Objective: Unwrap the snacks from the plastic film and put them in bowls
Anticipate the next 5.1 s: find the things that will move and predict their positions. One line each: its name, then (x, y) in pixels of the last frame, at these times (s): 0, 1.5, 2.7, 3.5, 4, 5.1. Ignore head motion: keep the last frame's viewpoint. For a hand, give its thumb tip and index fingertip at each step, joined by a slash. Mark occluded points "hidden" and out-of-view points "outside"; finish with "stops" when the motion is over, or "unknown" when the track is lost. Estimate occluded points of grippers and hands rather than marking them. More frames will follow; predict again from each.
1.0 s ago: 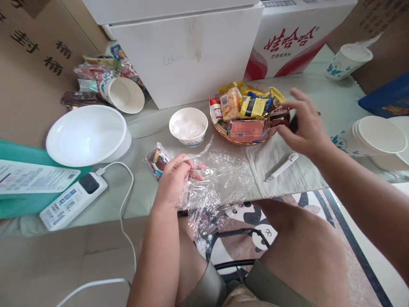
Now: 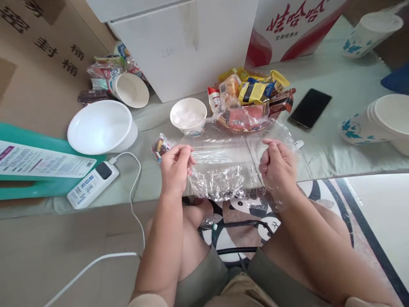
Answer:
clear plastic film sheet: (227, 162) (236, 167) (238, 194) (237, 165) (228, 168) (233, 164)
left hand: (192, 146)/(190, 154) (182, 155)/(178, 160) (200, 178)/(206, 157) (230, 160)/(226, 159) (214, 146)/(208, 153) (216, 166)/(214, 172)
right hand: (269, 137)/(265, 142) (282, 145)/(286, 138) (274, 158)/(272, 148) (242, 163)/(245, 165) (240, 165)/(242, 168) (250, 163)/(246, 169)

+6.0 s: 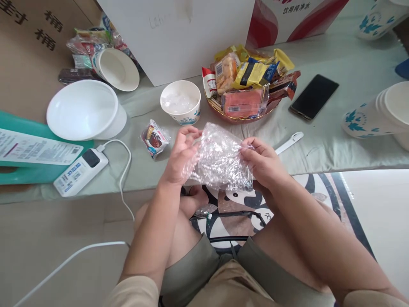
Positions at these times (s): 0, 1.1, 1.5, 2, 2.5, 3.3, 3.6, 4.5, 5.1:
clear plastic film sheet: (220, 159) (224, 153) (225, 153) (228, 164) (223, 156) (222, 156) (234, 135) (204, 116) (181, 103)
left hand: (198, 147)/(195, 136) (206, 143)/(200, 143) (204, 145)/(198, 144) (219, 159)/(214, 144) (206, 143)/(202, 151) (210, 159)/(209, 152) (204, 146)/(203, 142) (154, 136)/(160, 139) (100, 132)/(104, 146)
right hand: (239, 150)/(242, 147) (241, 146)/(245, 147) (247, 142)/(252, 143) (240, 156)/(243, 138) (236, 156)/(239, 154) (239, 155)/(244, 150) (238, 151)/(246, 154) (205, 126)/(205, 125) (176, 98)/(183, 98)

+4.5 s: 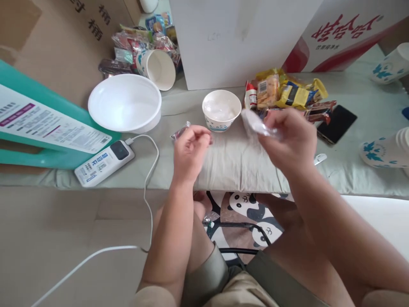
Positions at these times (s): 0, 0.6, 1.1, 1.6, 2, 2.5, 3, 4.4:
clear plastic film sheet: (257, 125) (220, 109) (219, 113) (226, 111) (224, 107) stops
small white snack packet with chocolate picture: (180, 134) (180, 134) (180, 134) (180, 134) (192, 140) (252, 164) (275, 154) (247, 158)
clear plastic film wrapper: (180, 134) (180, 134) (180, 134) (180, 134) (193, 140) (251, 164) (271, 158) (237, 159)
left hand: (210, 137)/(212, 141) (157, 125)/(156, 139) (157, 125)/(156, 139) (157, 125)/(158, 138) (197, 155)/(195, 132) (250, 169)/(252, 157) (272, 181)/(258, 147) (221, 148)/(222, 150)
right hand: (254, 134)/(259, 134) (216, 104)/(223, 105) (213, 111)/(217, 106) (210, 100)/(217, 95) (243, 151)/(238, 155) (260, 174)/(262, 152) (291, 164)/(279, 169) (272, 162)/(267, 164)

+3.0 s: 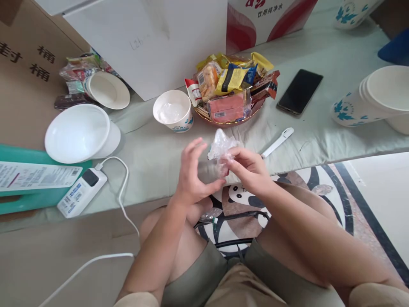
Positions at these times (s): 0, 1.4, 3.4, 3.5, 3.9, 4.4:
small white snack packet with chocolate picture: (222, 149) (204, 158) hidden (230, 66) (226, 66) (230, 65)
clear plastic film wrapper: (220, 153) (197, 160) (207, 163) (205, 163) (206, 163) (204, 169)
left hand: (225, 177)/(206, 146) (174, 155)/(177, 157) (186, 140)/(184, 149) (186, 140)/(184, 149) (187, 141)/(185, 149) (191, 151)/(187, 155)
right hand: (224, 160)/(223, 164) (231, 154)/(228, 157) unknown

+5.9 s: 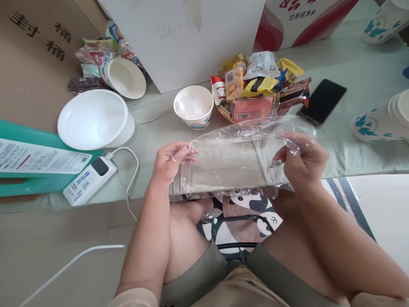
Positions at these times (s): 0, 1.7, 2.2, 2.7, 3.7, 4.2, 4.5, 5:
clear plastic film wrapper: (236, 158) (233, 155) (233, 156) (233, 161) (224, 167) (231, 167) (221, 169) (226, 174)
left hand: (192, 149)/(191, 148) (187, 149)/(183, 141) (188, 151)/(172, 143) (188, 152)/(183, 148) (183, 162)/(196, 146) (213, 170)/(218, 162) (193, 164)/(202, 168) (208, 169)/(212, 168)
right hand: (287, 141)/(281, 142) (270, 148)/(273, 134) (267, 148)/(270, 133) (266, 151)/(267, 135) (263, 187)/(253, 187) (273, 166)/(254, 175) (253, 193)/(251, 197) (239, 171)/(239, 154)

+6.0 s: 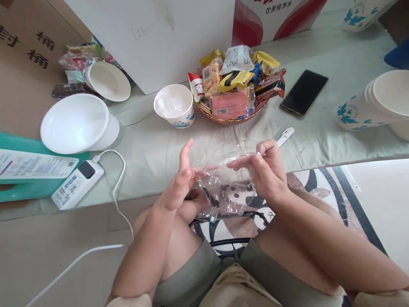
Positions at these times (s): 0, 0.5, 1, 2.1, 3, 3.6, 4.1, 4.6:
clear plastic film wrapper: (222, 175) (215, 162) (211, 165) (215, 157) (217, 163) (180, 82) (181, 106) (160, 109)
left hand: (188, 160)/(193, 141) (180, 152)/(188, 142) (194, 165)/(189, 150) (203, 164)/(203, 160) (220, 171)/(219, 155) (167, 129)/(164, 124) (174, 125)/(166, 120) (174, 129)/(163, 119)
right hand: (254, 153)/(256, 158) (241, 181)/(249, 183) (237, 166)/(240, 149) (221, 157)/(227, 161) (218, 169)/(231, 171) (195, 88)/(186, 81) (181, 106)/(188, 107) (165, 107)/(174, 109)

